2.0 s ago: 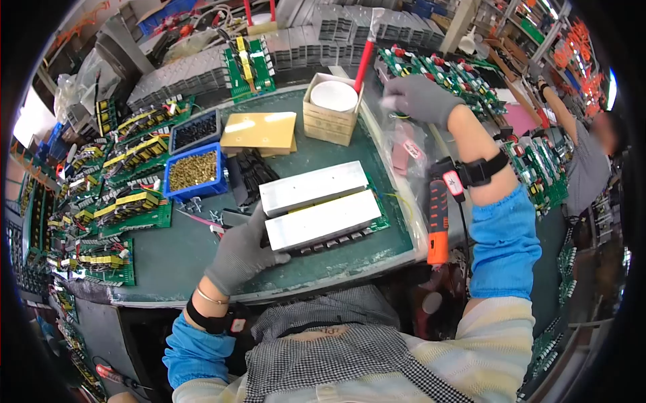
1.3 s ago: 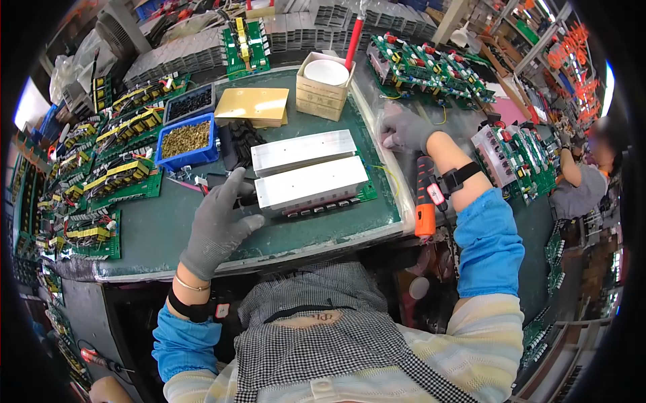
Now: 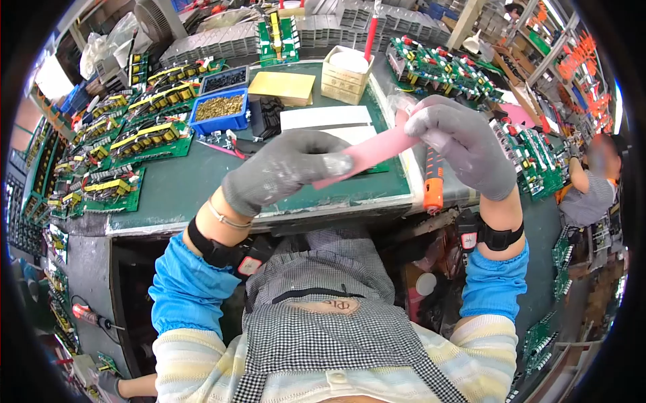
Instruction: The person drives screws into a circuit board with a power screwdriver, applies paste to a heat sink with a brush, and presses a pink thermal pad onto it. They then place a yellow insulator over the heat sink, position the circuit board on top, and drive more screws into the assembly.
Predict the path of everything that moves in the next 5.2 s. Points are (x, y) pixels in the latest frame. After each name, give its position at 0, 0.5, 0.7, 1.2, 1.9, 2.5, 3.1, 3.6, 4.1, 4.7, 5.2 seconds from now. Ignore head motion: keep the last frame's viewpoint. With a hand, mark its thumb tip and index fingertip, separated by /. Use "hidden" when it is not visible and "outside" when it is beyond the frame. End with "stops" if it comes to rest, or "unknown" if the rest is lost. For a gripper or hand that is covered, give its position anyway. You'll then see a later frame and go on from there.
pink thermal pad strip: (371, 151) (326, 175) (332, 162) (333, 155) (333, 155) (327, 155) (334, 160) stops
pink thermal pad strip: hidden hidden hidden hidden hidden hidden hidden hidden (407, 107) (341, 73) (324, 98)
left hand: (350, 162)/(349, 167) (298, 181)/(287, 178) (305, 169)/(290, 171) (306, 161)/(285, 159) (303, 160)/(280, 136) (303, 159)/(280, 134) (298, 168)/(280, 137) (289, 170)/(279, 138) (268, 155)/(257, 117) (325, 88)/(326, 83) (290, 101)/(299, 99)
right hand: (426, 137)/(416, 131) (354, 178)/(362, 168) (361, 161)/(376, 144) (361, 152)/(379, 135) (359, 151)/(383, 130) (335, 152)/(379, 110) (407, 122)/(402, 114) (404, 126)/(402, 122) (418, 99)/(411, 93) (383, 63)/(377, 56) (355, 97)/(350, 97)

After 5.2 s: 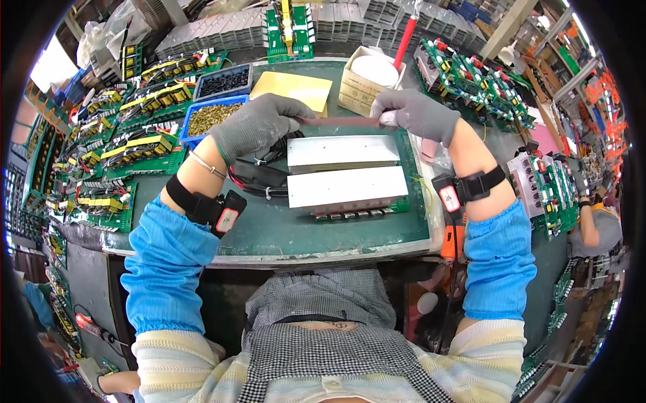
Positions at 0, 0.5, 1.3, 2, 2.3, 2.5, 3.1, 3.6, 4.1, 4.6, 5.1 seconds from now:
pink thermal pad strip: (343, 122) (343, 135) hidden hidden hidden hidden hidden hidden hidden hidden hidden
yellow insulator sheet: (293, 89) (293, 89) (293, 89) (293, 89) (293, 89) (293, 89) (300, 93) (300, 90) (306, 89) (312, 84) (366, 115)
left hand: (300, 127)/(312, 122) (304, 139)/(314, 140) (314, 160)/(317, 145) (310, 159)/(312, 142) (325, 160)/(325, 139) (306, 159)/(305, 146) (291, 112)/(313, 66) (289, 111)/(318, 60) (296, 113)/(323, 60) (311, 108)/(325, 56) (360, 152)/(379, 73)
right hand: (382, 121)/(375, 121) (381, 135)/(376, 136) (378, 164)/(366, 117) (381, 164)/(371, 121) (341, 161)/(325, 120) (364, 162)/(345, 122) (391, 164)/(381, 116) (403, 164)/(388, 117) (405, 180)/(389, 134) (402, 192)/(386, 154) (421, 110)/(416, 77)

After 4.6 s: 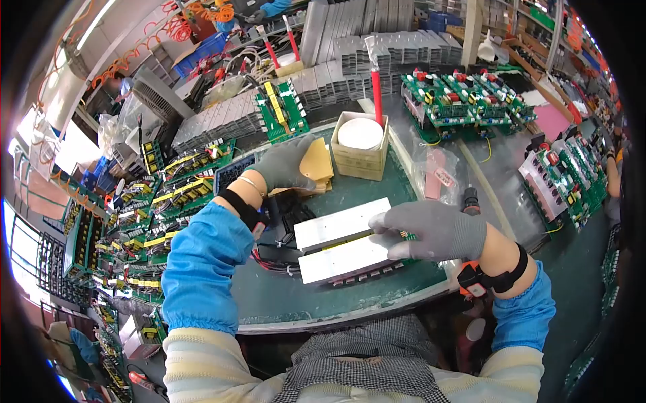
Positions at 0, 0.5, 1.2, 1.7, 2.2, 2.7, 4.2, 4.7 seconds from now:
yellow insulator sheet: (309, 163) (341, 200) (352, 236) stops
left hand: (312, 187)/(312, 133) (343, 233)/(340, 159) (300, 237)/(286, 214) (309, 238)/(297, 217) (242, 177)/(238, 173) (245, 166)/(245, 169) (254, 230)/(266, 222) (267, 231)/(279, 224)
right hand: (393, 254)/(374, 222) (382, 184)/(377, 146) (390, 219)/(388, 192) (391, 217)/(388, 196) (406, 201)/(401, 174) (397, 234)/(389, 205) (329, 216)/(315, 200) (323, 217)/(317, 207)

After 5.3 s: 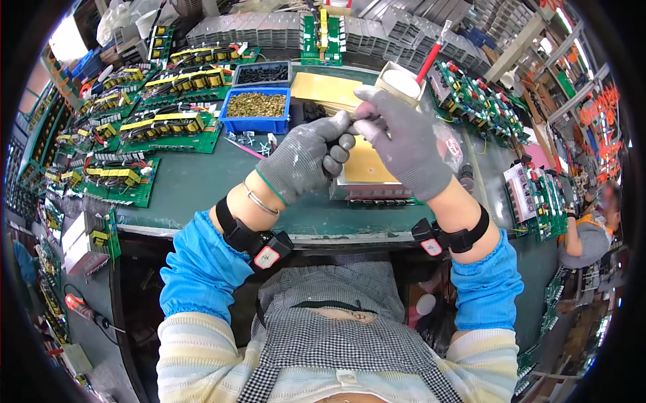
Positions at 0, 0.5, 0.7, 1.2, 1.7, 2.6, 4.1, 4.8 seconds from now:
small black screw: (352, 119) (402, 143) (398, 142) (398, 142) hidden hidden hidden (398, 142)
small black screw: hidden hidden hidden hidden (350, 127) hidden (386, 165) (371, 170)
left hand: (340, 112)/(348, 128) (329, 116)/(343, 116) (331, 116)/(343, 123) (339, 117)/(352, 125) (336, 118)/(359, 136) (334, 155)/(358, 129) (335, 203)/(322, 100) (341, 197)/(324, 117)
right hand: (363, 122)/(360, 97) (408, 138)/(407, 127) (404, 136)/(402, 125) (402, 133)/(400, 126) (387, 133)/(389, 110) (363, 155)/(358, 134) (396, 162)/(395, 150) (377, 169)/(375, 156)

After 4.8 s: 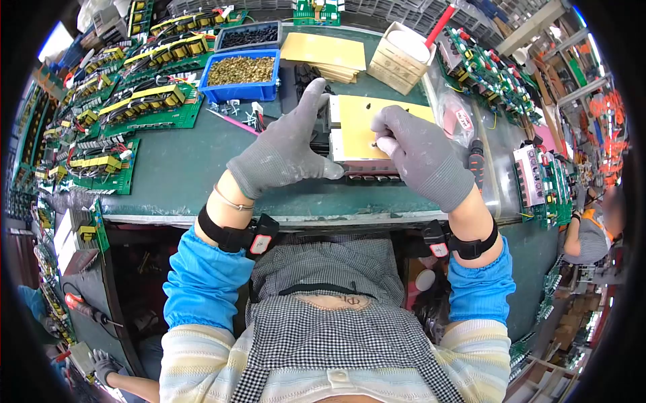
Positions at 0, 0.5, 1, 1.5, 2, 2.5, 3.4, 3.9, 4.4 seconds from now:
green circuit board with red capacitors: hidden hidden hidden hidden hidden hidden (538, 366) (514, 350) (529, 326)
left hand: (338, 175)/(318, 81) (336, 171)/(319, 88) (338, 173)/(323, 89) (347, 179)/(324, 90) (350, 177)/(324, 93) (338, 173)/(318, 97) (361, 165)/(333, 87) (470, 264)/(477, 206) (503, 267)/(508, 228)
right hand: (381, 143)/(380, 128) (377, 143)/(377, 131) (377, 142)/(382, 132) (424, 143)/(429, 138) (421, 140)/(429, 140) (423, 149)/(424, 141) (552, 235)/(557, 218) (492, 357)/(494, 362) (521, 331)/(523, 330)

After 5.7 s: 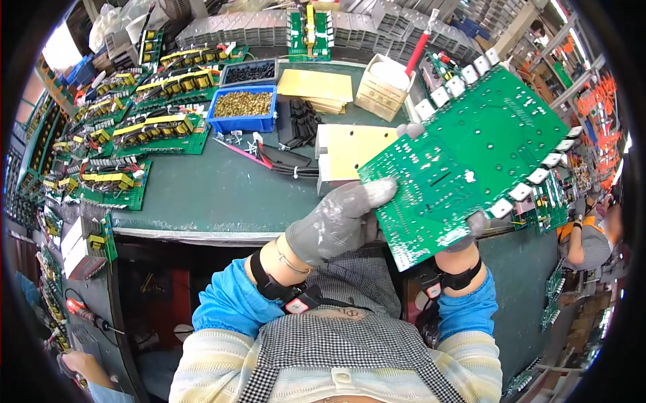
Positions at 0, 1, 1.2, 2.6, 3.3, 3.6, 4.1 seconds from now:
green circuit board with red capacitors: (466, 161) (383, 135) (381, 135) (377, 151) (386, 146) (390, 161) (393, 190)
left hand: (389, 177)/(417, 173) (353, 188)/(341, 104) (352, 183)/(341, 108) (352, 184)/(340, 111) (348, 184)/(338, 120) (350, 184)/(337, 131) (349, 185)/(330, 131)
right hand: (459, 193)/(435, 173) (429, 174)/(406, 117) (427, 174)/(403, 119) (412, 186)/(399, 118) (411, 188)/(400, 119) (409, 172)/(409, 90) (377, 183)/(364, 116)

